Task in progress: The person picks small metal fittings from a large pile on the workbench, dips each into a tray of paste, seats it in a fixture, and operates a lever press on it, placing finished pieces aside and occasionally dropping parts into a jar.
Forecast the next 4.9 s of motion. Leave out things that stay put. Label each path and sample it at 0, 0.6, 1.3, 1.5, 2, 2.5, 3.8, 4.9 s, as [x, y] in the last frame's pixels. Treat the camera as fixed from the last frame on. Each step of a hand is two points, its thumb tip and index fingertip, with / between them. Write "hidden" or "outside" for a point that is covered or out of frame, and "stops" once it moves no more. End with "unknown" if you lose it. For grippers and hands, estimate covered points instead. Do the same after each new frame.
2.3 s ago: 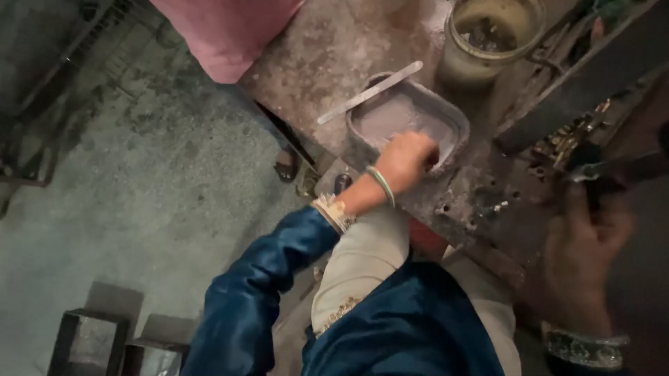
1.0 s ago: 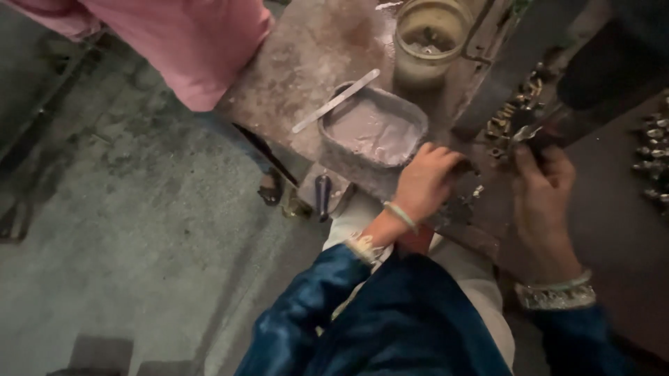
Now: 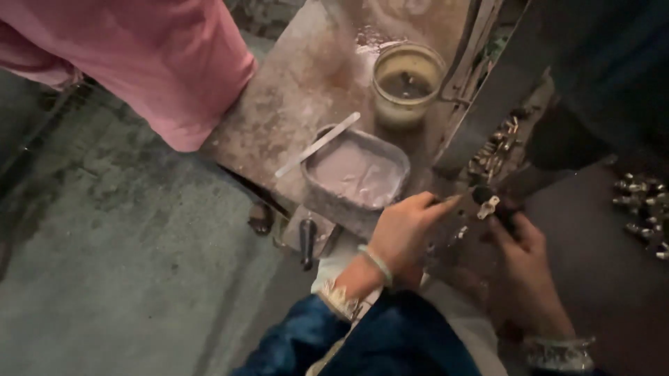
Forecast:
brass valve fitting: [487, 207] [409, 91] hidden hidden hidden hidden hidden hidden
brass valve fitting: [460, 233] [469, 219] [577, 164] [626, 169] outside [607, 193] [501, 153] [504, 161]
brass valve fitting: hidden hidden hidden hidden [658, 271] [490, 229] [467, 195] [467, 195]
left hand: [437, 209]/[458, 191] [415, 94]/[415, 76] [478, 209]/[484, 194] [532, 265]/[546, 251] [630, 271]/[634, 251] [460, 258]/[495, 231] [388, 171]/[392, 167] [459, 217]/[449, 208]
right hand: [495, 216]/[493, 201] [490, 227]/[480, 208] [509, 179]/[501, 173] [498, 185]/[492, 171] [517, 179]/[514, 178] [514, 175]/[506, 165] [520, 170]/[528, 164] [509, 160]/[514, 160]

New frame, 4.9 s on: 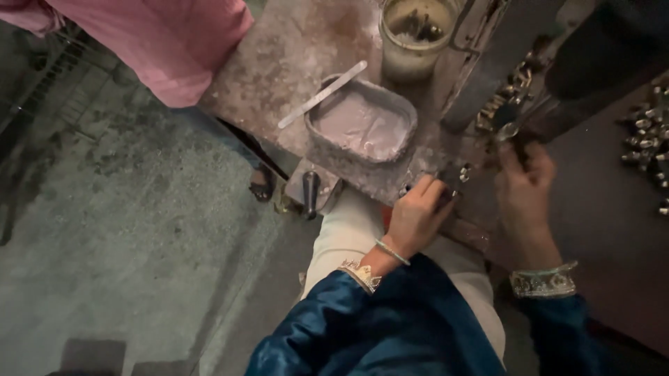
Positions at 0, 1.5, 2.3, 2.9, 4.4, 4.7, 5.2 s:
brass valve fitting: [507, 132] [511, 131] [493, 146] [490, 149] hidden hidden hidden
brass valve fitting: [463, 174] [463, 174] [463, 174] [463, 174] [493, 132] [485, 127] [503, 133]
brass valve fitting: hidden hidden hidden hidden hidden [637, 158] [540, 216]
left hand: [455, 200]/[445, 191] [296, 115]/[270, 65] [429, 191]/[427, 171] [449, 170]/[455, 152] [548, 233]/[558, 223] [557, 238]/[563, 233] [477, 222]/[496, 204]
right hand: [505, 143]/[510, 142] [511, 149]/[537, 140] [500, 159]/[515, 153] [485, 178]/[483, 177] [482, 154]/[475, 140] [477, 154]/[481, 147] [500, 157]/[486, 137]

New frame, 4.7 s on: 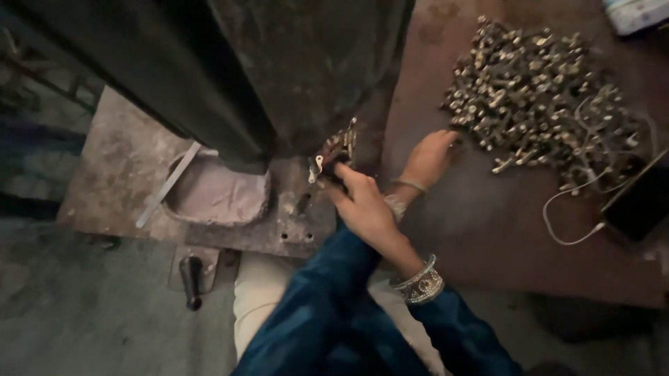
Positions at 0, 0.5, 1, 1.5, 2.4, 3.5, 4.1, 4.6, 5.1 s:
brass valve fitting: [316, 168] [311, 180] [313, 177] [315, 175] [322, 177] [316, 171] [321, 164] [334, 201] [201, 164]
brass valve fitting: [456, 142] [320, 270] [319, 234] [289, 233] [289, 233] [289, 233] [289, 233] [289, 233] [295, 237]
left hand: [443, 223]/[447, 215] [333, 259]/[343, 236] [326, 226]/[328, 215] [368, 229]/[362, 223] [261, 213]/[264, 209] [297, 215]/[282, 203] [292, 227]/[284, 210] [300, 234]/[302, 210] [235, 163]/[226, 142]
right hand: [327, 189]/[333, 179] [336, 190]/[321, 176] [338, 180]/[332, 170] [342, 173]/[339, 172] [349, 179]/[348, 178] [340, 172]/[340, 169] [348, 170]/[353, 181] [354, 207]/[349, 200] [349, 244]/[338, 224]

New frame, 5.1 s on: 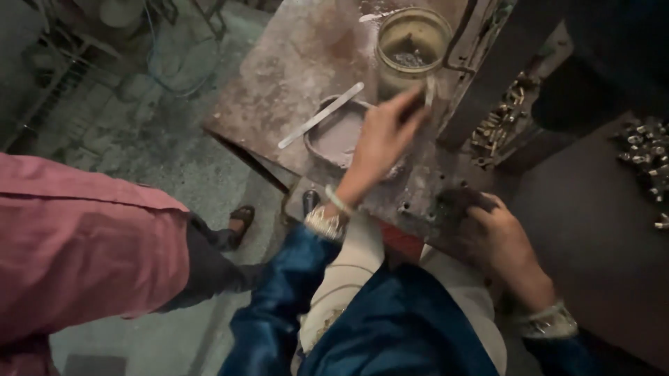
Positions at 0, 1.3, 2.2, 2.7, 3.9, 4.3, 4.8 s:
brass valve fitting: [452, 203] [524, 156] [517, 141] [526, 143] [515, 150] [501, 154] [499, 150]
brass valve fitting: hidden hidden [557, 256] [474, 186] [472, 249] [469, 210] [443, 198]
left hand: [424, 109]/[422, 85] [490, 165]/[481, 137] [542, 253]/[536, 248] [457, 225]/[479, 208] [475, 256]/[477, 241] [442, 232]/[468, 210] [485, 218]/[485, 208]
right hand: [471, 233]/[469, 210] [506, 165]/[499, 156] [495, 164]/[510, 147] [511, 164]/[501, 149] [506, 159]/[498, 152] [498, 160]/[494, 151] [495, 163]/[491, 156]

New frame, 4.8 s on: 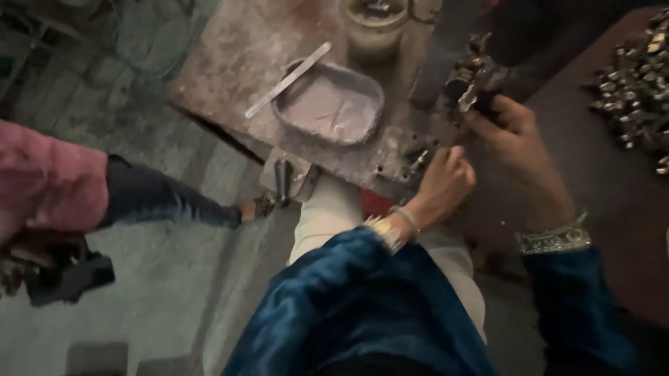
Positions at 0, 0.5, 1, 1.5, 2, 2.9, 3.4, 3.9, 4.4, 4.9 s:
brass valve fitting: [467, 99] [484, 97] [482, 95] [481, 102] [475, 103] [469, 111] [458, 132] [446, 161] [389, 26] hidden
left hand: [464, 178]/[464, 168] [344, 129]/[354, 119] [353, 120]/[357, 114] [396, 187]/[393, 177] [405, 162]/[403, 146] [399, 158]/[396, 134] [407, 132]/[421, 96] [390, 162]/[410, 139] [385, 35]/[386, 6] [460, 210]/[468, 202]
right hand: [468, 117]/[464, 110] [487, 120]/[504, 107] [478, 114]/[483, 110] [478, 120]/[488, 116] [476, 117]/[486, 110] [468, 126]/[465, 126] [462, 141]/[460, 129] [456, 165]/[455, 153] [450, 203]/[450, 193] [601, 212]/[615, 211]

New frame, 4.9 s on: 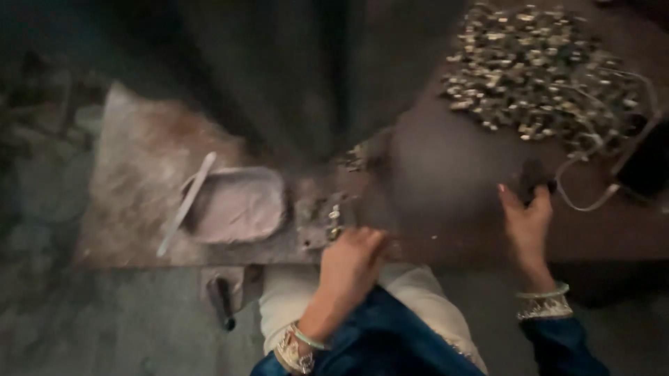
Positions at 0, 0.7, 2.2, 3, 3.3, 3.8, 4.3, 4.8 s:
white wired earphones: [596, 162] [597, 123] [647, 180] stops
bunch of brass fittings: hidden hidden [477, 92] [480, 118] [474, 173] [474, 192] [482, 189] [486, 185]
left hand: [380, 250]/[382, 240] [459, 229]/[459, 218] outside [493, 64]/[499, 47] [498, 128]/[505, 112] [450, 83]/[450, 64] [486, 124]/[487, 120] [504, 129]/[498, 125]
right hand: [501, 187]/[513, 180] [588, 122]/[609, 107] [486, 170]/[537, 171] [459, 141]/[518, 131] [451, 200]/[504, 189] [442, 228]/[488, 237] [438, 220]/[485, 227] [442, 209]/[501, 177]

